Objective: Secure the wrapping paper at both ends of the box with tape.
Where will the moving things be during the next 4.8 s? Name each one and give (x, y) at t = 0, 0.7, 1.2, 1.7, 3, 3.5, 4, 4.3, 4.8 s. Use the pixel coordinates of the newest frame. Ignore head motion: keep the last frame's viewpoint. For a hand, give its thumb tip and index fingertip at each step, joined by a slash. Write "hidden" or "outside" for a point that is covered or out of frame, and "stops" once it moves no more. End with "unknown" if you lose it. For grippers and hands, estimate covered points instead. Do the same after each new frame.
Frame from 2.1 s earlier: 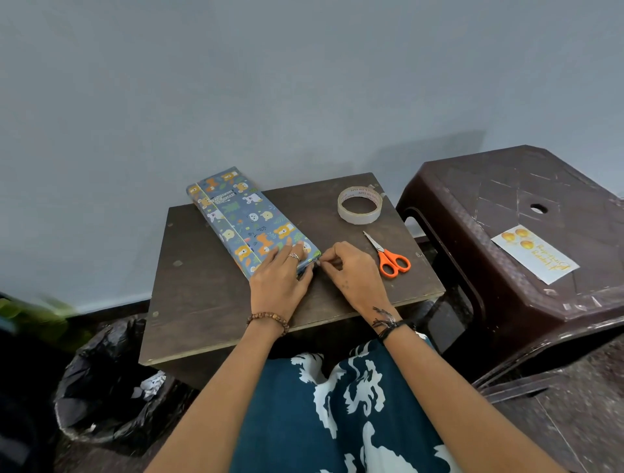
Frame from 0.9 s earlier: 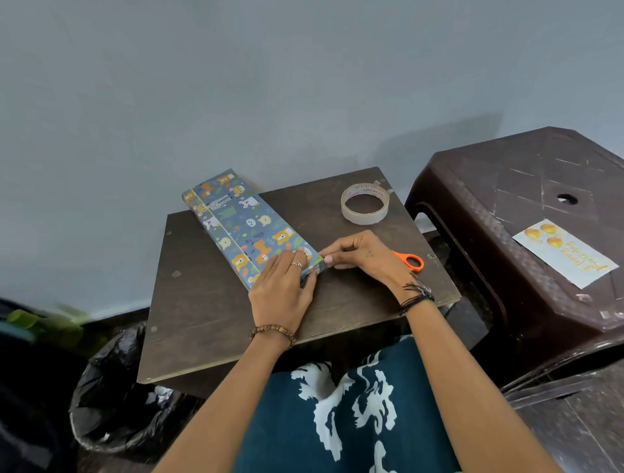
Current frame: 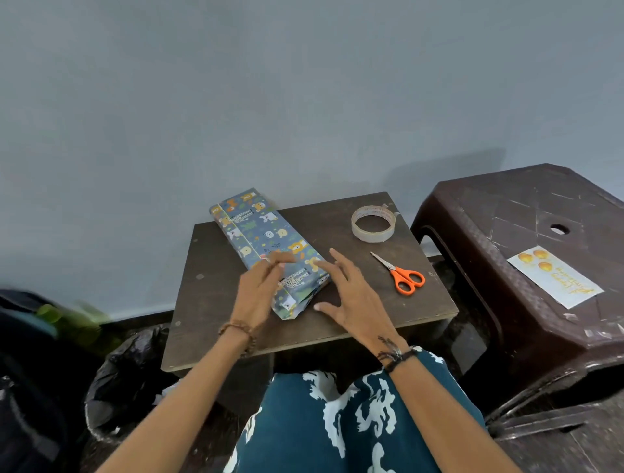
left hand: (282, 262)/(298, 258) (284, 312)/(284, 306) (291, 306)/(287, 308) (290, 298)/(281, 302) (288, 309)/(281, 284) (291, 305)/(282, 289) (302, 293)/(301, 236) (313, 286)/(309, 232) (325, 280)/(337, 217)
right hand: (317, 305)/(314, 260) (307, 304)/(295, 275) (304, 300)/(307, 300) (302, 296)/(304, 295) (299, 290)/(293, 272) (303, 288)/(294, 269) (304, 286)/(303, 263) (312, 281)/(330, 245) (400, 214)/(402, 214)

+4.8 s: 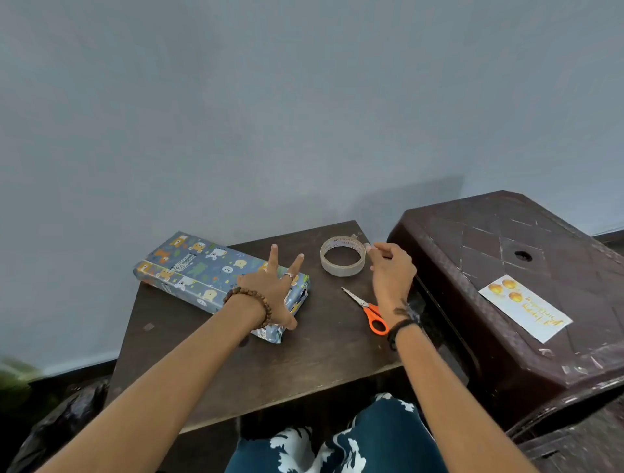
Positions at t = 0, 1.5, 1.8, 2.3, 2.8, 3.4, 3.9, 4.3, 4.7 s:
small piece of clear tape: (369, 248) (373, 246) (372, 255) (303, 322) (290, 326) (285, 328) hidden hidden hidden
left hand: (293, 321)/(305, 251) (292, 319)/(306, 255) (292, 314)/(306, 256) (292, 312)/(305, 258) (294, 311)/(306, 259) stops
right hand: (370, 246)/(372, 245) (380, 236)/(363, 240) (383, 251)/(375, 240) (314, 323)/(322, 301) (297, 322)/(311, 304) (275, 342)/(290, 310) (251, 398)/(268, 324) (238, 418)/(260, 336) (272, 343)/(276, 319)

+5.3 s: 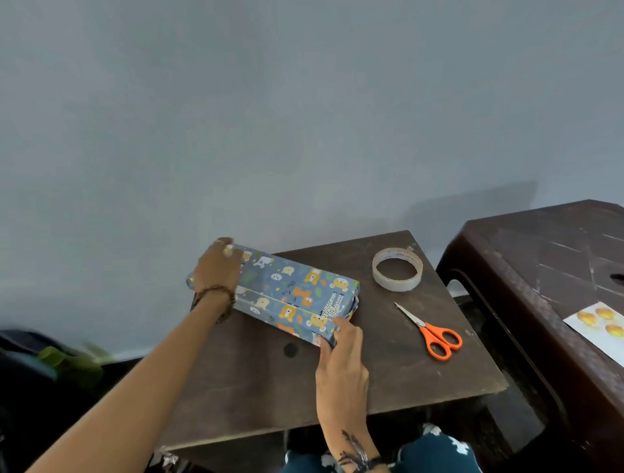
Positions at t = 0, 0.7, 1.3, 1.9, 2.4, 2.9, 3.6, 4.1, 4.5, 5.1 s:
box wrapped in blue animal-print paper: (281, 292) (272, 281) (286, 260) (299, 304) (298, 310) (289, 323) (271, 352) (271, 346) (290, 338) (295, 335)
roll of clear tape: (397, 269) (397, 269) (397, 269) (397, 269) (397, 269) (397, 269) (372, 279) (394, 267) (388, 257) (394, 263)
left hand: (236, 249)/(230, 239) (216, 280)/(193, 286) (64, 245)/(121, 264) (210, 296)/(189, 294) (261, 317)/(216, 295) (238, 319)/(195, 309) (325, 371)/(305, 275) (329, 371)/(342, 277) (346, 354)/(358, 279) (274, 322)/(255, 293)
right hand: (309, 341)/(327, 319) (338, 314)/(371, 295) (447, 265)/(394, 258) (366, 291)/(394, 261) (362, 301)/(380, 274) (364, 312)/(383, 275) (384, 295)/(370, 283) (400, 270)/(390, 272) (400, 258)/(388, 259) (300, 313)/(298, 287)

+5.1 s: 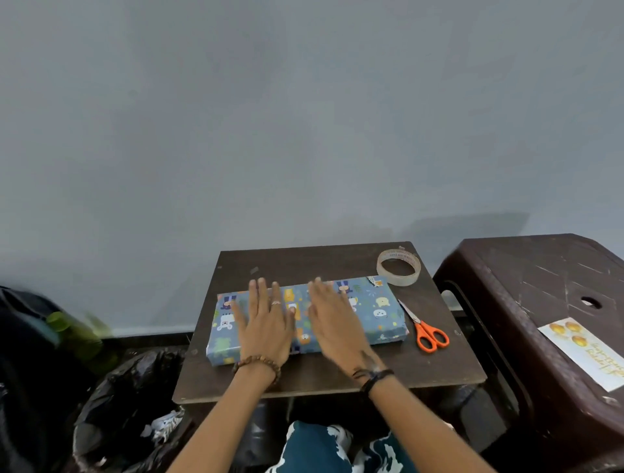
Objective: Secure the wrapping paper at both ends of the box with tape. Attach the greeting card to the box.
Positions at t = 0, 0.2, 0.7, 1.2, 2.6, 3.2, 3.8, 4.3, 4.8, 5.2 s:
box wrapped in blue animal-print paper: (306, 318) (308, 318) (308, 317) (306, 317) (304, 315) (294, 309) (289, 306) stops
white greeting card with gold balloons: (586, 352) (586, 352) (586, 352) (586, 352) (586, 352) (586, 352) (586, 352) (579, 342) (554, 333) (402, 270)
left hand: (290, 304)/(275, 277) (287, 304)/(257, 285) (268, 309)/(223, 294) (308, 307)/(293, 278) (306, 318)/(260, 335) (328, 317)/(299, 259) (387, 307)/(382, 292) (571, 345)/(551, 334) (517, 320)/(522, 303) (387, 266)/(379, 252)
right hand: (314, 298)/(313, 277) (315, 303)/(346, 279) (338, 303)/(388, 288) (316, 301)/(323, 271) (334, 309)/(344, 287) (346, 301)/(345, 288) (398, 298)/(389, 287) (582, 358)/(603, 345) (558, 331)/(569, 333) (424, 280)/(426, 288)

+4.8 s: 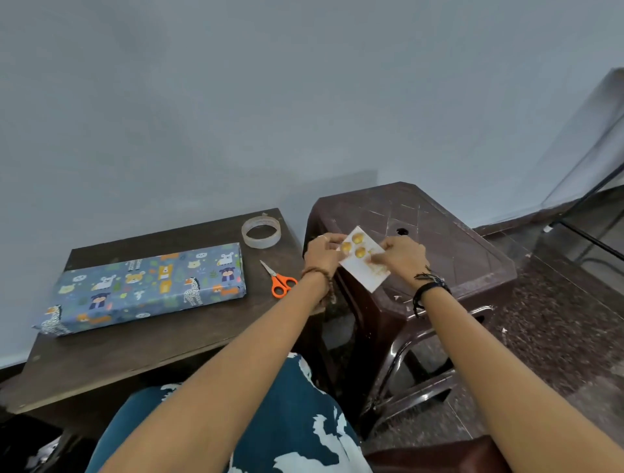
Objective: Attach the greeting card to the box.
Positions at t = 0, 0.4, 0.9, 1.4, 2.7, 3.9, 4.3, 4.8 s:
box wrapped in blue animal-print paper: (146, 289) (146, 289) (150, 288) (162, 287) (151, 296) stops
white greeting card with gold balloons: (365, 258) (233, 230) (181, 250) (146, 251) (149, 288) (149, 288) (149, 288) (182, 280)
small piece of clear tape: hidden hidden hidden hidden hidden hidden (263, 183) (221, 229)
left hand: (343, 255)/(346, 241) (219, 229)/(213, 217) (160, 292)/(149, 251) (165, 315)/(135, 255) (265, 235)/(267, 232) (263, 238)/(265, 236) (265, 241)/(266, 232) (183, 302)/(175, 253)
right hand: (366, 256)/(373, 256) (250, 235)/(252, 242) (195, 254)/(196, 253) (163, 262)/(167, 265) (256, 213)/(263, 213) (259, 211)/(261, 213) (261, 183)/(262, 187) (221, 226)/(218, 232)

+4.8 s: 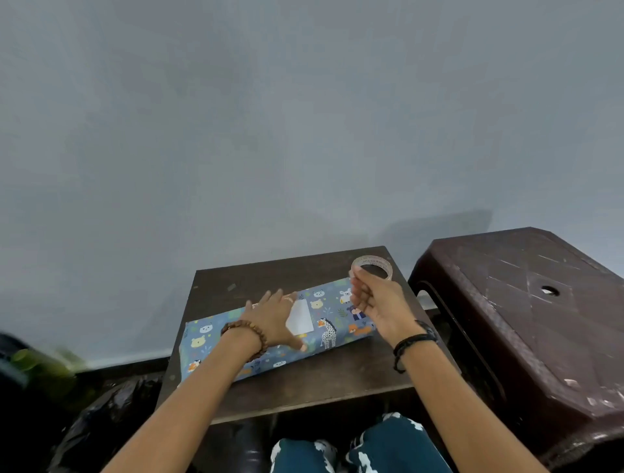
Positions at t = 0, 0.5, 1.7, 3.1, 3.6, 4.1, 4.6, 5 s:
white greeting card with gold balloons: (297, 317) (296, 304) (293, 281) (291, 323) (297, 331) (292, 333) (293, 332) (297, 334)
small piece of clear tape: (352, 272) (350, 281) (335, 270) (298, 311) (298, 316) (287, 325) (292, 328) (297, 326)
left hand: (305, 345)/(295, 289) (294, 296)/(297, 299) (286, 287)/(287, 277) (275, 307)/(269, 312) (289, 315)/(283, 320) (287, 317)/(283, 323) (294, 324)/(284, 320) (294, 324)/(284, 321)
right hand: (352, 268)/(349, 274) (350, 274)/(345, 282) (339, 265)/(333, 271) (298, 303)/(298, 319) (302, 310)/(302, 320) (292, 318)/(300, 327) (291, 328)/(297, 329) (299, 319)/(306, 317)

